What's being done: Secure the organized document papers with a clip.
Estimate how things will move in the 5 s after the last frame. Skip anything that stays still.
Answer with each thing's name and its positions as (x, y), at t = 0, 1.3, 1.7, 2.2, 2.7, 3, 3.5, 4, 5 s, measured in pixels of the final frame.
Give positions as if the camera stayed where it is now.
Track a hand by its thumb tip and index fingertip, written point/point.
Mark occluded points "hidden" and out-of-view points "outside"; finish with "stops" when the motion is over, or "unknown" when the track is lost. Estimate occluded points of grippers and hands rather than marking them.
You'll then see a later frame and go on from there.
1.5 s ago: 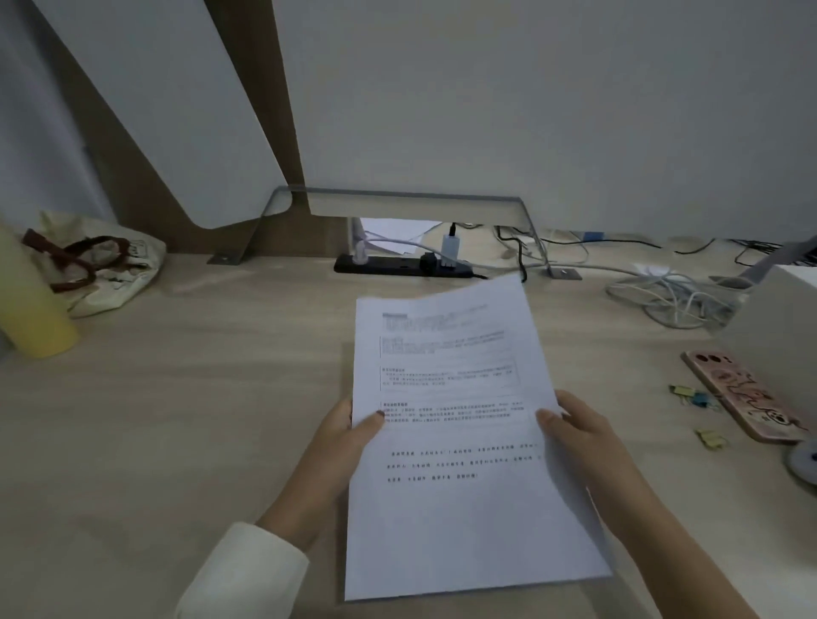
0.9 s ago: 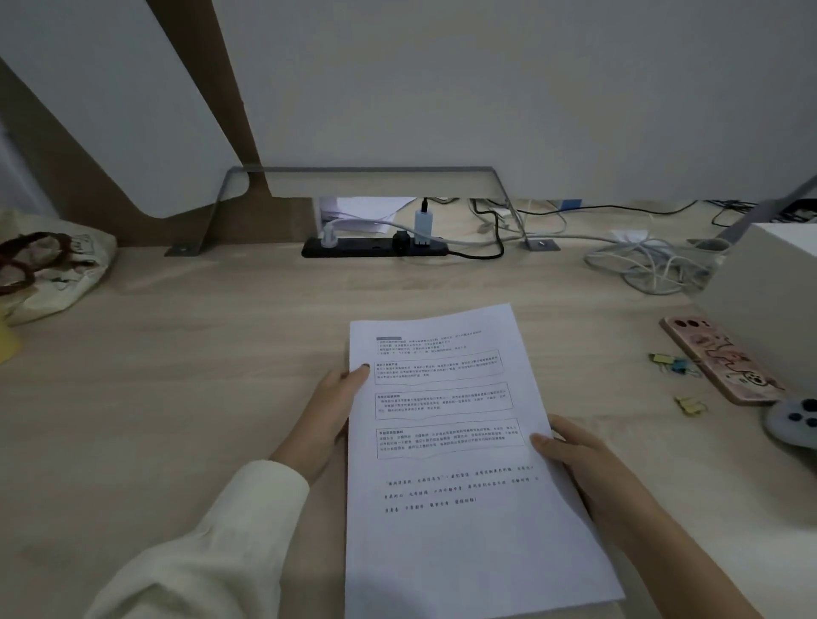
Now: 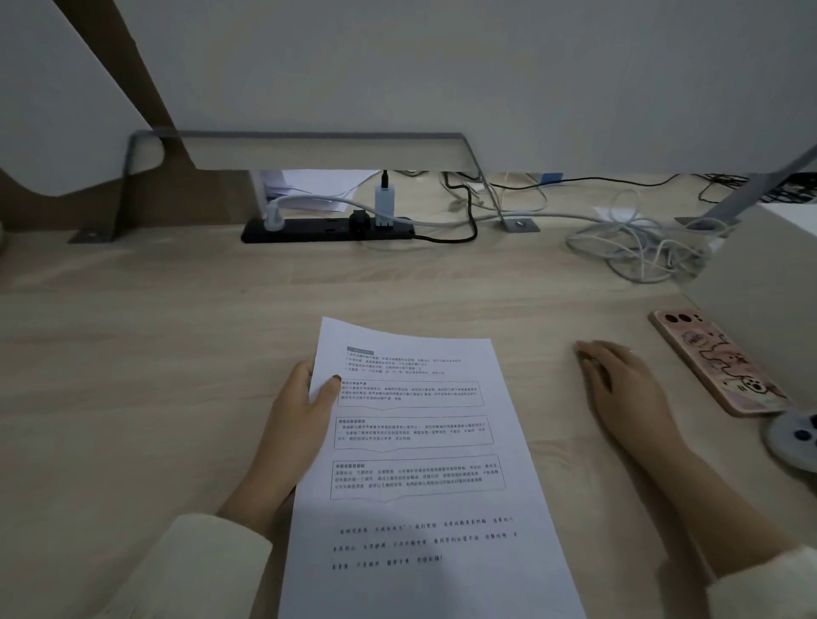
stack of printed white papers: (416, 467) (314, 470) (323, 465) (323, 465) (329, 463) (334, 466) (333, 469) (331, 464) (313, 453)
yellow binder clip: hidden (255, 381) (245, 391) (245, 380) (249, 375) (385, 316) (399, 341) (260, 328) (202, 325)
left hand: (337, 371)/(342, 366) (241, 368)/(266, 382) (252, 381)/(266, 388) (245, 376)/(266, 386) (231, 360)/(247, 351) (231, 362)/(244, 353) (222, 356)/(246, 369) (235, 359)/(252, 363) (235, 348)/(235, 337)
right hand: (590, 364)/(583, 348) (280, 357)/(273, 385) (250, 349)/(268, 400) (257, 348)/(291, 380) (270, 341)/(299, 381) (410, 294)/(391, 332) (421, 318)/(403, 362) (266, 308)/(303, 325) (222, 315)/(250, 324)

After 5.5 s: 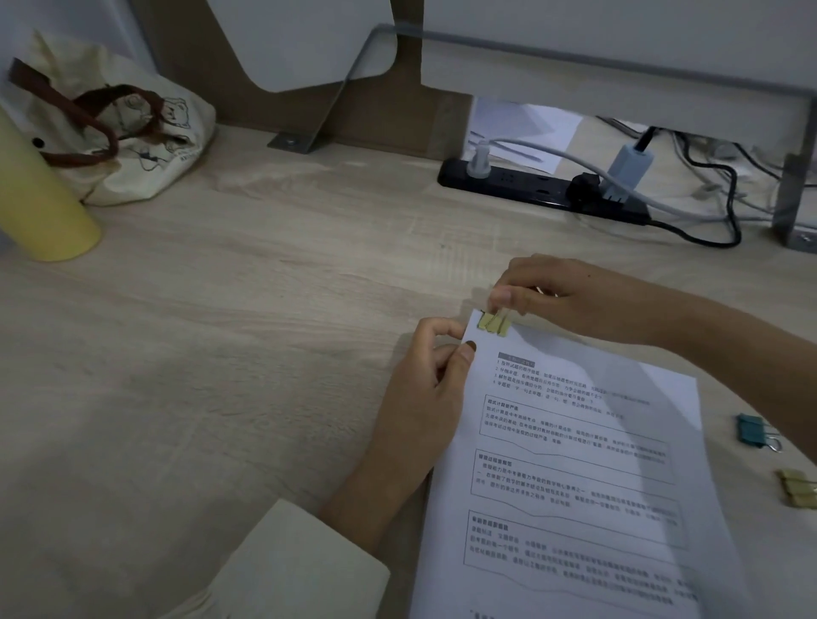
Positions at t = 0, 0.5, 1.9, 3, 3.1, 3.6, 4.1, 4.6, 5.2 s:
stack of printed white papers: (574, 523) (575, 544) (591, 578) (586, 576) (585, 574) (583, 568) (585, 570) (577, 577) (617, 615)
yellow binder clip: (494, 323) (472, 388) stops
teal binder clip: (752, 430) (752, 430) (526, 370) (536, 381) (535, 382) (548, 388) (554, 390) (564, 403) (564, 403)
yellow binder clip: (798, 489) (798, 489) (798, 489) (798, 489) (798, 489) (798, 489) (798, 489) (798, 489) (679, 436)
left hand: (473, 341)/(476, 335) (463, 359)/(478, 320) (504, 363)/(512, 365) (517, 391)/(513, 392) (514, 393)/(512, 392) (513, 385)/(520, 385) (512, 386)/(517, 389) (527, 402)/(517, 391) (716, 411)/(708, 441)
right hand: (494, 292)/(483, 320) (762, 358)/(771, 387) (523, 335)/(514, 363) (523, 346)/(550, 372) (522, 350)/(552, 375) (531, 355)/(563, 376) (551, 347)/(570, 385) (812, 437)/outside (708, 415)/(744, 473)

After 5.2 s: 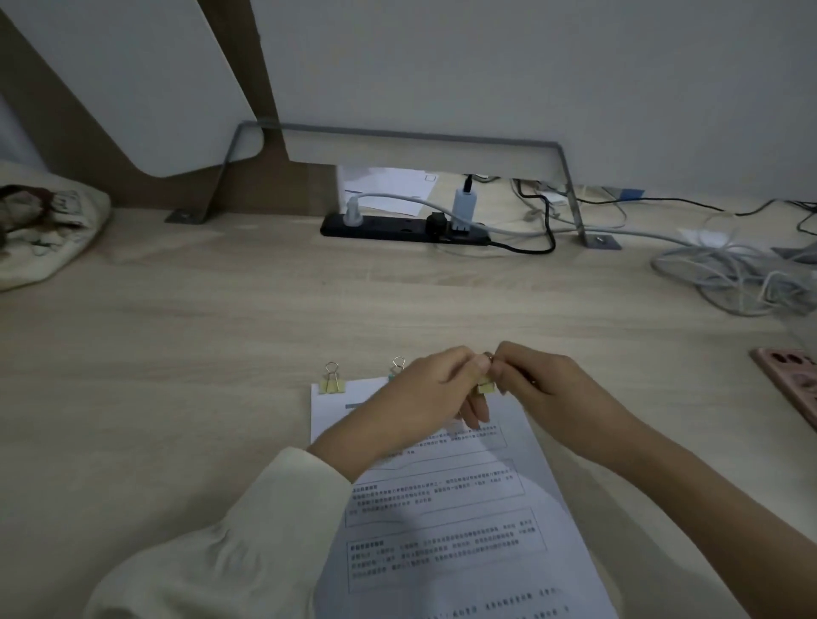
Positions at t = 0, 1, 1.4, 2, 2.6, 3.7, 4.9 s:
stack of printed white papers: (440, 517) (439, 506) (441, 514) (442, 518) (452, 527) (276, 409) (143, 306)
yellow binder clip: (486, 385) (493, 343) (491, 355) (511, 370) (520, 380) (364, 300) (364, 300)
left hand: (487, 357)/(496, 382) (469, 370)/(446, 354) (477, 378)/(461, 377) (490, 371)/(493, 373) (503, 379)/(507, 382) (279, 443)/(268, 380) (93, 327)/(89, 307)
right hand: (486, 362)/(504, 393) (491, 315)/(519, 349) (481, 330)/(506, 354) (492, 349)/(523, 363) (496, 361)/(529, 379) (356, 388)/(390, 341) (187, 327)/(213, 289)

